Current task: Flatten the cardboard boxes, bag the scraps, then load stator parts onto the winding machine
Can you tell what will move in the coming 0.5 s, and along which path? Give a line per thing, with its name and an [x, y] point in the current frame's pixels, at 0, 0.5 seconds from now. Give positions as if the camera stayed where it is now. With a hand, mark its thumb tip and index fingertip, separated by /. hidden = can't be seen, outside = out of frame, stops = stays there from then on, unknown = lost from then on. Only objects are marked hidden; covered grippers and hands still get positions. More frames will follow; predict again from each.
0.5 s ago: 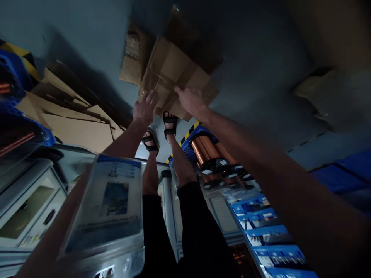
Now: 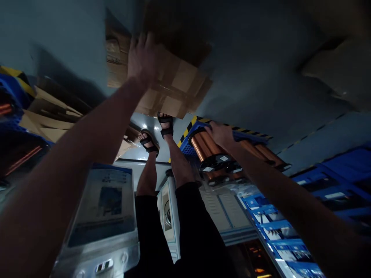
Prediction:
brown taped cardboard box: [165, 73] [157, 73]
left hand: [157, 79]/[158, 58] [151, 70]/[154, 36]

